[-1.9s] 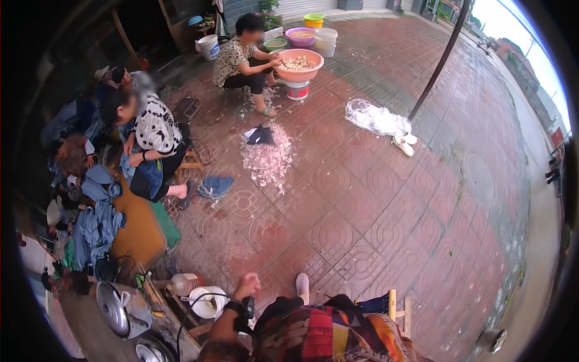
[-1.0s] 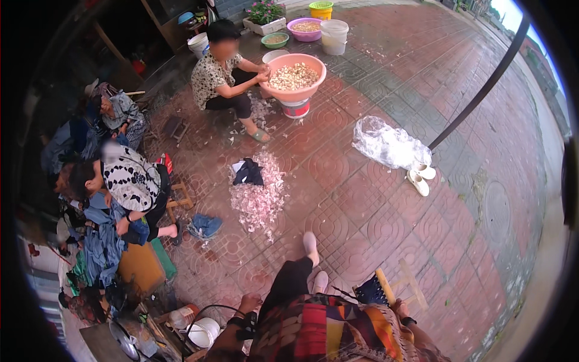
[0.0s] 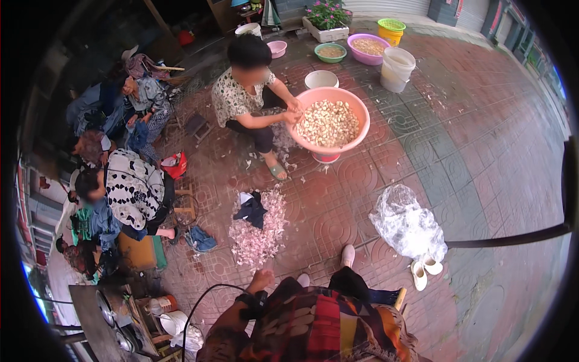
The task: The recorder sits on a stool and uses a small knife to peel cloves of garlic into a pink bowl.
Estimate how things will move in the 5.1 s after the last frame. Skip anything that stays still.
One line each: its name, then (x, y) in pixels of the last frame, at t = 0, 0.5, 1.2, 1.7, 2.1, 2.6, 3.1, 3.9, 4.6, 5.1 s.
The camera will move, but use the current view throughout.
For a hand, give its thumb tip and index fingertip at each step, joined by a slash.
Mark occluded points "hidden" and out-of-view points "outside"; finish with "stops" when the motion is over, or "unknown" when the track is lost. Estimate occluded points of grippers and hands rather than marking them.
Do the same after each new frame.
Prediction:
wooden folding stool with blue woven seat: (387, 298) (399, 277) (393, 226) (397, 218) (377, 244) (331, 220) (335, 228) (331, 215) stops
left hand: (273, 276)/(273, 273) (295, 257)/(295, 255) (292, 246)/(291, 239) (300, 239)/(295, 228) (298, 232)/(293, 220) (298, 228)/(293, 218) (297, 220)/(291, 211) (297, 202)/(293, 193) (305, 173)/(305, 170) (320, 150)/(321, 150)
right hand: (379, 326)/(388, 323) (396, 311)/(405, 307) (405, 267)/(409, 271) (399, 259)/(401, 263) (400, 266)/(401, 268) (357, 214)/(359, 216) (355, 219)/(356, 220) (368, 226)/(368, 226) (384, 141)/(385, 150) (347, 129)/(344, 132)

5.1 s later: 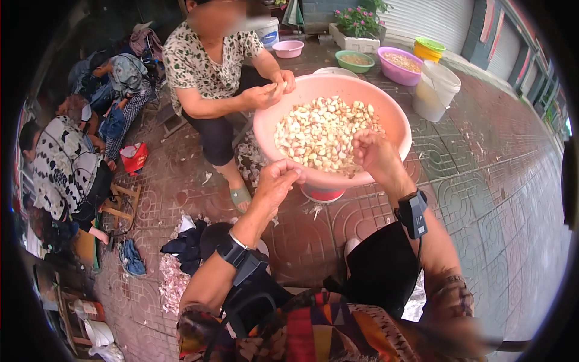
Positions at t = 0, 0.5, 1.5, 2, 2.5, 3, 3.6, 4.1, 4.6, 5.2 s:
dark cloth with white patch: (185, 244) (185, 244) (185, 244) (185, 244) (189, 245) (150, 268) (189, 251) (187, 245) stops
small metal knife: (250, 99) (250, 99) (250, 99) (250, 99) (250, 99) (250, 99) (250, 99) (250, 99) (259, 106) (270, 114)
left hand: (299, 170)/(302, 171) (340, 154)/(334, 127) (365, 147)/(352, 116) (213, 238)/(193, 229) (199, 252)/(190, 246) (144, 267)/(141, 265) (201, 249)/(186, 238) (211, 169)/(209, 156) (262, 123)/(270, 118) (262, 128)/(262, 106)
right hand: (364, 135)/(358, 139) (369, 117)/(348, 129) (379, 119)/(367, 118) (374, 118)/(360, 123) (381, 119)/(368, 124) (384, 118)/(371, 122) (366, 126)/(357, 133) (367, 122)/(355, 126) (365, 125)/(352, 129) (348, 125)/(338, 127)

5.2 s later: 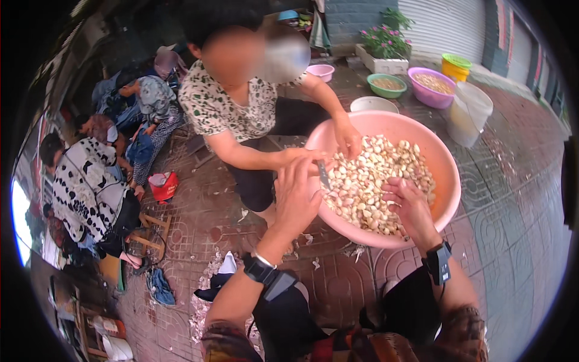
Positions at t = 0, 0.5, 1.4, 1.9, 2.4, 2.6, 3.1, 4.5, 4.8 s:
small metal knife: (323, 174) (357, 177) (417, 221) (422, 255) (457, 196) (459, 196) (456, 196) (439, 216) (440, 215)
left hand: (312, 185)/(313, 162) (351, 154)/(353, 157) (409, 248)/(404, 222) (402, 274)/(409, 250) (395, 207)/(396, 187) (375, 202)/(378, 195) (366, 223)/(368, 222) (399, 227)/(403, 219) (403, 230)/(408, 220)
right hand: (404, 182)/(391, 182) (424, 184)/(412, 181) (413, 237)/(409, 233) (412, 269)/(402, 264) (451, 198)/(440, 195) (465, 190)/(453, 188) (453, 195)/(443, 194) (422, 218)/(420, 214) (425, 214)/(421, 212)

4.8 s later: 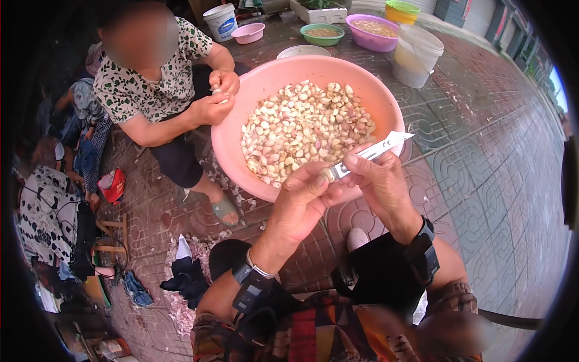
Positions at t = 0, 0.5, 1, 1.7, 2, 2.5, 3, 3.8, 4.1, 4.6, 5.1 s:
small metal knife: (369, 155) (371, 152) (374, 154) (364, 162) (373, 160) (366, 168) (372, 169) (355, 191) (368, 173) (366, 188) (341, 216)
garlic clove: (326, 176) (312, 164) (327, 184) (331, 186) (323, 181) (327, 194) (336, 218) (292, 186) (295, 200) (293, 178) hidden
left hand: (323, 179)/(330, 166) (321, 170)/(322, 153) (328, 184)/(326, 170) (324, 186)/(329, 177) (332, 185)/(334, 171) (315, 177)/(344, 177) (310, 176)/(342, 180) (294, 180)/(302, 178) (292, 182)/(299, 183) (294, 165)/(300, 165) (299, 234)/(303, 249)
right hand: (351, 156)/(347, 154) (357, 150)/(353, 149) (355, 161)/(352, 156) (350, 162)/(346, 164) (350, 167)/(347, 163) (354, 171)/(351, 171) (357, 179)/(355, 176) (345, 210)/(343, 207) (343, 197)/(345, 192) (339, 216)/(344, 210) (332, 237)/(334, 230)

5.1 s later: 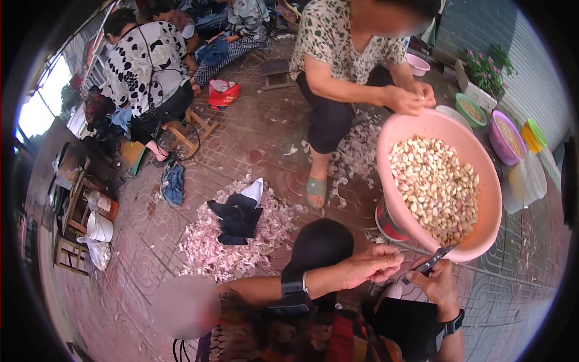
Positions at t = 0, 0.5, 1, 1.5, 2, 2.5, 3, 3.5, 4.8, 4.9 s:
small metal knife: (429, 263) (426, 253) (429, 247) (422, 246) (424, 261) (477, 222) (434, 254) (435, 257) (420, 262) (417, 265)
garlic clove: hidden hidden hidden (363, 262) (393, 208) (418, 193) (393, 241) hidden (385, 249) (383, 246)
left hand: (401, 256)/(393, 269) (402, 247)/(395, 262) (392, 247)/(388, 260) (370, 250)/(380, 253) (403, 197)/(407, 201) (429, 185)/(430, 190) (405, 233)/(407, 234) (408, 239)/(412, 240) (397, 235)/(405, 229) (397, 229)/(404, 225)
right hand: (411, 274)/(416, 270) (406, 271)/(409, 265) (411, 258)/(413, 253) (403, 260)/(408, 257) (405, 277)/(410, 270) (455, 228)/(455, 225) (409, 272)/(412, 267) (410, 274)/(414, 269) (398, 283)/(404, 277) (397, 286)/(402, 282)

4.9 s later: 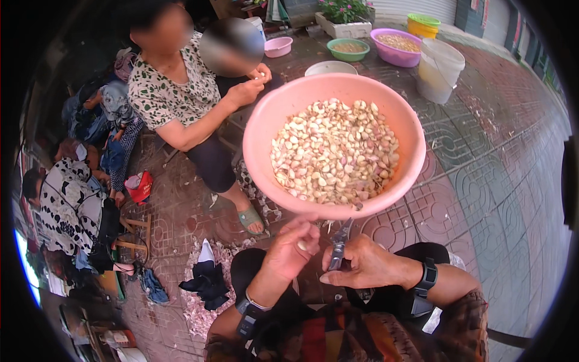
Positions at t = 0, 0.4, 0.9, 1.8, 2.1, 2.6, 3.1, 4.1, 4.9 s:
small metal knife: (339, 246) (328, 271) (335, 277) (334, 267) (333, 267) (333, 264) (330, 260) (344, 257) (317, 235)
garlic clove: (303, 245) (276, 184) (285, 159) (237, 200) (233, 219) (236, 227) (235, 232) (228, 236) hidden
left hand: (305, 223)/(313, 213) (281, 154)/(288, 150) (296, 139)/(302, 140) (228, 182)/(233, 178) (226, 204)/(229, 199) (228, 211)/(231, 207) (228, 218)/(230, 214) (222, 224)/(225, 221) (220, 209)/(221, 194)
right hand: (328, 278)/(334, 270) (323, 293)/(328, 284) (332, 296)/(339, 283) (327, 290)/(333, 281) (325, 290)/(331, 279) (326, 287)/(331, 277) (325, 283)/(330, 272) (330, 284)/(336, 274) (316, 277)/(325, 264)

